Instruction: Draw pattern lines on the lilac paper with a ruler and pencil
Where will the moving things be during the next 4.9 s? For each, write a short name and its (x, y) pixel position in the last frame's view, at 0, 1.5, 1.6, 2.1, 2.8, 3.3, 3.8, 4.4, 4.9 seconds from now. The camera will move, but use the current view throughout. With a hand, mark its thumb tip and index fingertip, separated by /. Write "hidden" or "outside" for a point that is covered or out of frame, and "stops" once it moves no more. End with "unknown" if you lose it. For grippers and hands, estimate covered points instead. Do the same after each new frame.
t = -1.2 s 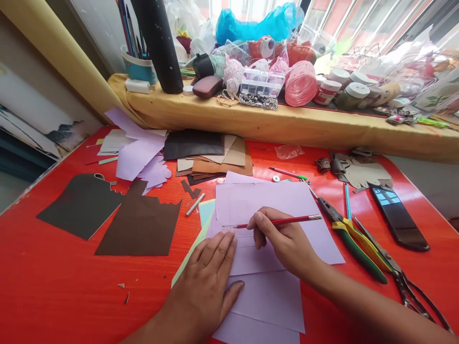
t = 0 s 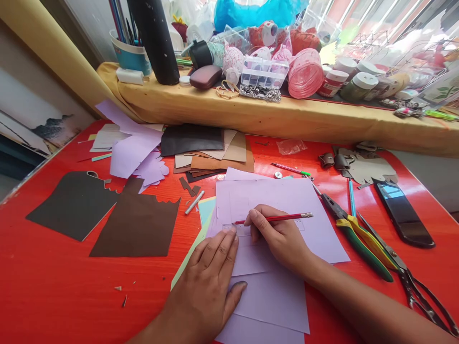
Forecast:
red pencil: (273, 219) (296, 217) (298, 217) (317, 216) (353, 239) (357, 249) (350, 248) (342, 236) (341, 232)
clear plastic ruler: (245, 229) (258, 229) (259, 230) (261, 228) (272, 259) (271, 262) (269, 261) (271, 259) (271, 263)
left hand: (240, 272)/(240, 238) (237, 273)/(240, 239) (237, 273)/(240, 239) (239, 273)/(240, 239) (234, 275)/(243, 262) (223, 259)/(231, 247) (224, 260)/(232, 249) (228, 272)/(243, 256) (229, 277)/(243, 269)
right hand: (248, 209)/(247, 230) (273, 207)/(271, 227) (274, 205)/(272, 227) (295, 200)/(287, 221) (334, 221)/(310, 234) (337, 230)/(311, 241) (331, 233)/(306, 241) (322, 218)/(304, 234) (320, 216)/(304, 232)

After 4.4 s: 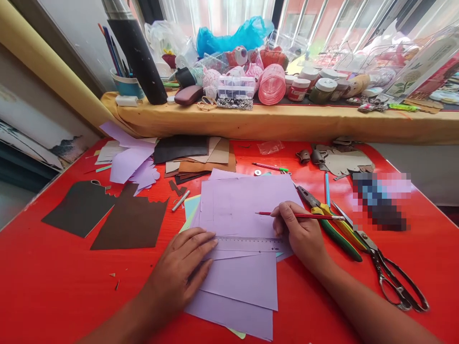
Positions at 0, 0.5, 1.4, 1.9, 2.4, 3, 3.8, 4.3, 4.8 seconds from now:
clear plastic ruler: (245, 245) (246, 248) (240, 252) (245, 257) (237, 317) (249, 284) hidden hidden hidden
left hand: (206, 257)/(220, 243) (207, 261)/(220, 255) (210, 256)/(209, 250) (208, 262)/(216, 261) (213, 292)/(218, 310) (205, 273)/(214, 282) (216, 321)/(216, 341) (217, 307)/(215, 320) (218, 321)/(220, 335)

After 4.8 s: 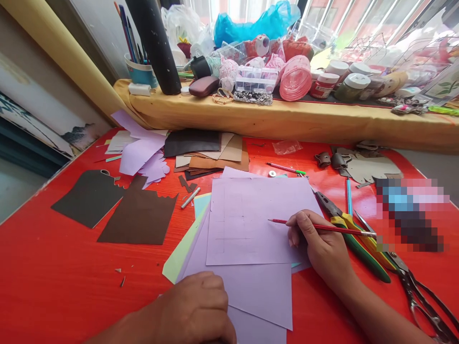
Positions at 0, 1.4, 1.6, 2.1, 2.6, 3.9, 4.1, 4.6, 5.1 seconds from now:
clear plastic ruler: hidden (259, 275) (259, 272) (241, 265) (247, 249) (241, 262) stops
left hand: (230, 338)/outside (215, 256)/(218, 263) (215, 252)/(216, 259) (209, 229)/(213, 236) (227, 247)/(237, 232) (230, 254)/(242, 241) (230, 253)/(241, 231) (231, 254)/(243, 236) (233, 255)/(243, 233)

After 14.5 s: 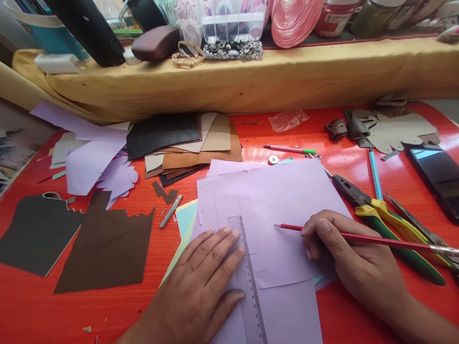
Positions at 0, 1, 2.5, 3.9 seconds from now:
red pencil: (366, 239) (368, 240) (305, 230) (299, 227)
clear plastic ruler: (247, 287) (247, 286) (249, 299) (249, 299)
right hand: (313, 216)/(302, 240) (313, 218)/(302, 243) (274, 209)/(265, 229) (268, 209)/(262, 229)

